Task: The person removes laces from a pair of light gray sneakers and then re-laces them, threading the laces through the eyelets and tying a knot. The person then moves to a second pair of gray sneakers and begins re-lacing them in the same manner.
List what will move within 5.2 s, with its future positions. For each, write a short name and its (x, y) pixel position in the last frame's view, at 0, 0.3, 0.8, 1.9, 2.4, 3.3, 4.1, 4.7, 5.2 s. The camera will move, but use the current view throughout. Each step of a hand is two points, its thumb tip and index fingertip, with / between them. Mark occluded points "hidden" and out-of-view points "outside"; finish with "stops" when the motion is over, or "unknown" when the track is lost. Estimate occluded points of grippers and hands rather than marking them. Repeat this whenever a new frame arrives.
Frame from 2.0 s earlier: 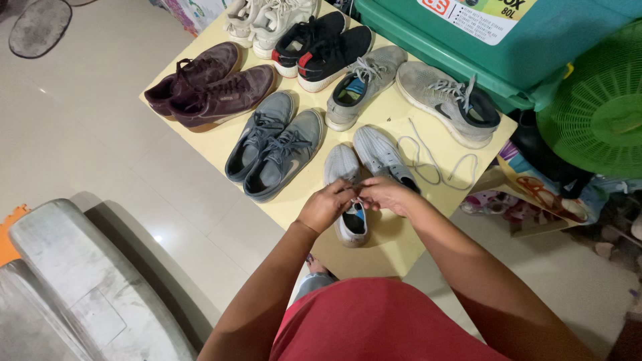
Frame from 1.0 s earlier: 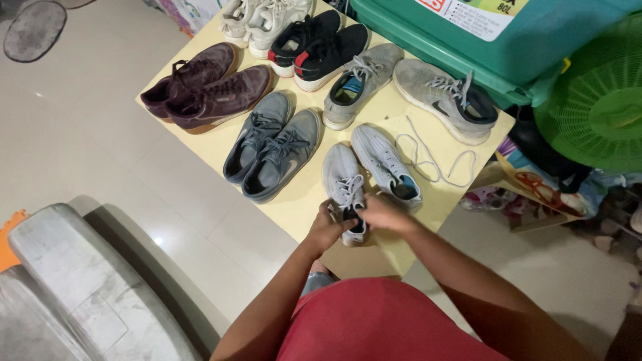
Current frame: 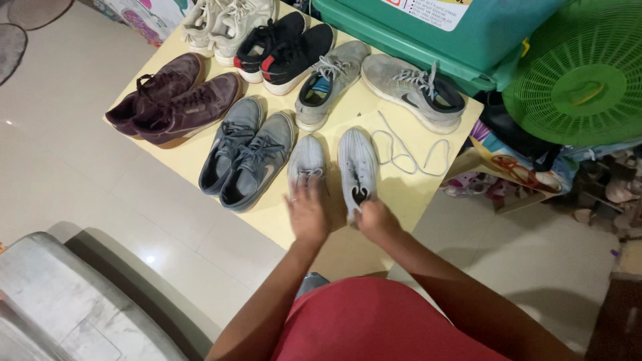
light gray knit sneaker: (358, 174) (357, 173) (360, 178) (364, 179) (364, 179) (364, 179) (354, 167) (357, 165) (351, 163)
light gray shoelace: (407, 152) (407, 152) (407, 158) (400, 178) (395, 181) (405, 183) (421, 175) (425, 173) (426, 175)
left hand: (317, 208)/(310, 176) (355, 208)/(356, 202) (354, 212)/(339, 193) (323, 183)/(336, 188) (335, 196)/(346, 197) (377, 192)/(376, 186) (368, 185)/(359, 177) (366, 181)/(367, 177) (370, 181)/(374, 169)
right hand: (358, 214)/(365, 217) (359, 224)/(358, 219) (391, 180)/(394, 176) (424, 177)/(426, 185) (404, 167)/(402, 169) (379, 176)/(372, 165) (364, 166)/(363, 163) (365, 168)/(372, 163) (368, 161)/(379, 159)

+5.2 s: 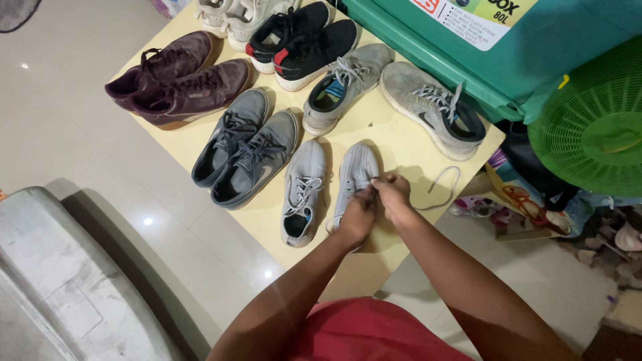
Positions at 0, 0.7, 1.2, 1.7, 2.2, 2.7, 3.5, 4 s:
light gray knit sneaker: (354, 183) (355, 183) (358, 183) (351, 198) (346, 200) (345, 204) (369, 204) (377, 213)
light gray shoelace: (431, 204) (432, 202) (432, 204) (423, 209) (375, 206) (368, 190) (363, 189) (406, 233)
left hand: (372, 203)/(377, 190) (370, 204)/(368, 183) (372, 201)/(370, 187) (357, 178)/(351, 176) (287, 129)/(287, 129) (307, 175)/(305, 172) (202, 143)/(208, 141) (347, 217)/(357, 196)
right hand: (373, 178)/(384, 178) (370, 189)/(378, 189) (370, 181)/(380, 180) (357, 198)/(369, 182) (354, 230)/(364, 238) (394, 191)/(386, 192) (382, 227)/(378, 234) (349, 231)/(358, 189)

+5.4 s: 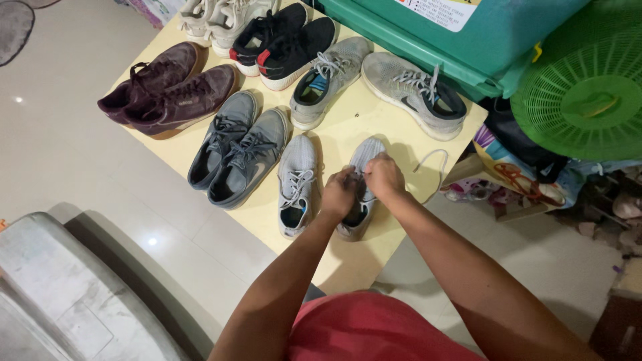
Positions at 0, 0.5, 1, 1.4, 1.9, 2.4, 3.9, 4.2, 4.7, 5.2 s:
light gray knit sneaker: (362, 187) (361, 190) (353, 192) (348, 190) (348, 189) (348, 189) (349, 223) stops
light gray shoelace: (426, 186) (431, 177) (427, 191) (423, 191) (423, 191) (421, 191) (349, 181) (355, 181) (354, 186) (371, 198)
left hand: (353, 181)/(351, 166) (346, 183)/(347, 171) (341, 181)/(342, 173) (342, 178)/(341, 172) (346, 182)/(341, 173) (345, 180)/(344, 172) (213, 143)/(213, 145) (184, 143)/(185, 139) (351, 166)/(360, 170) (369, 197)/(377, 206)
right hand: (368, 171)/(368, 173) (359, 175)/(359, 173) (350, 176)/(351, 174) (352, 171)/(348, 173) (350, 176)/(348, 173) (349, 175)/(349, 173) (399, 169)/(388, 177) (473, 137)/(460, 140) (356, 198)/(351, 207) (386, 179)/(366, 185)

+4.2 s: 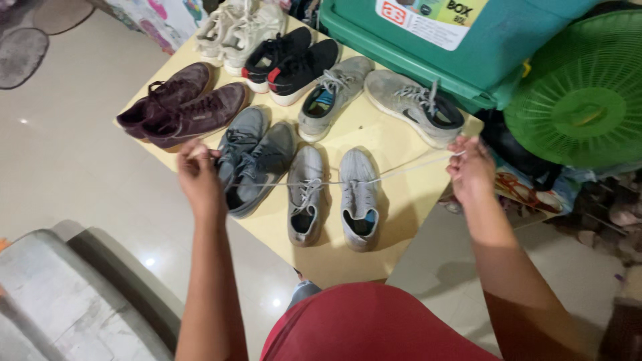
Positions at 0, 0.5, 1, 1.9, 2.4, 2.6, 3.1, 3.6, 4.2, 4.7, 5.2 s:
light gray shoelace: (359, 182) (360, 184) (376, 193) (367, 194) (388, 182) (388, 182) (378, 181) (381, 178) (386, 173) (370, 188) (374, 173)
left hand: (202, 147)/(202, 144) (358, 164)/(365, 169) (376, 190)/(383, 199) (363, 179)/(366, 167) (363, 204)/(365, 204) (357, 195)/(358, 195) (355, 175)/(364, 167) (363, 177)/(370, 169) (367, 212)/(365, 205) (336, 166)/(347, 163) (360, 174)/(368, 150)
right hand: (467, 141)/(456, 144) (362, 195)/(358, 204) (389, 176)/(371, 182) (371, 185)/(368, 176) (436, 158)/(431, 155) (455, 161)/(445, 160) (398, 153)/(391, 154) (399, 145)/(392, 146) (419, 138)/(412, 137) (408, 147)/(401, 149) (424, 145)/(417, 145)

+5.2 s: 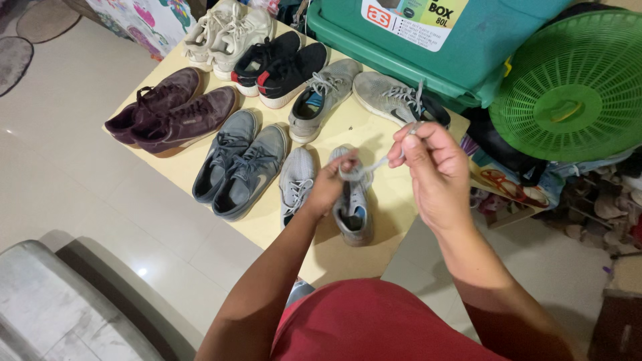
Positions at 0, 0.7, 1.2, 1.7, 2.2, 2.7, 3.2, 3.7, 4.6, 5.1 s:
light gray shoelace: (364, 170) (363, 194) (364, 182) (349, 178) (375, 170) (376, 171) (373, 172) (324, 177) (324, 184) (340, 171)
left hand: (352, 173)/(360, 148) (366, 217)/(362, 178) (291, 151)/(303, 153) (330, 184)/(321, 174) (340, 195)/(334, 185) (341, 192)/(336, 184) (337, 182)/(337, 183) (258, 144)/(258, 149) (302, 190)/(299, 180) (348, 177)/(325, 156)
right hand: (408, 140)/(402, 141) (378, 167)/(372, 163) (455, 98)/(448, 103) (370, 165)/(367, 162) (349, 184)/(350, 181) (345, 182)/(345, 181) (344, 179)/(342, 176) (372, 202)/(384, 188) (345, 185)/(335, 179) (355, 149)/(352, 150)

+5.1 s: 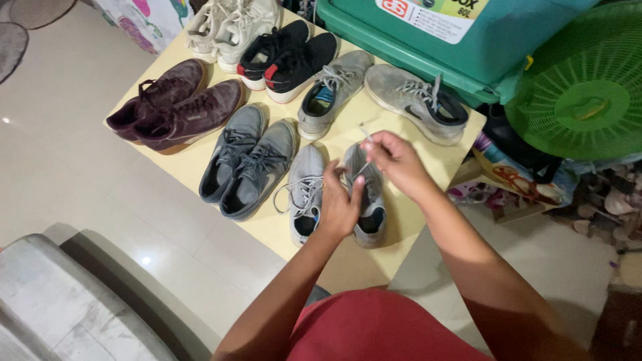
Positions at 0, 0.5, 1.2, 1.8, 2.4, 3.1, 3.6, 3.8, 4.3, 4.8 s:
light gray shoelace: (354, 172) (406, 184) (337, 184) (365, 189) (331, 185) (328, 179) (327, 183) (329, 183) (331, 179) (331, 178)
left hand: (362, 179)/(338, 157) (423, 177)/(438, 153) (426, 201)/(432, 196) (339, 153)/(351, 135) (371, 192)/(364, 186) (361, 184)/(362, 184) (358, 190)/(355, 186) (360, 186)/(355, 185) (362, 181)/(360, 180) (364, 182)/(360, 181)
right hand: (370, 150)/(366, 151) (417, 162)/(399, 169) (399, 173)/(386, 176) (373, 200)/(381, 176) (378, 199)/(376, 182) (377, 200)/(375, 178) (370, 196)/(371, 185) (371, 189)/(372, 183) (370, 185)/(370, 183) (373, 183)/(372, 181)

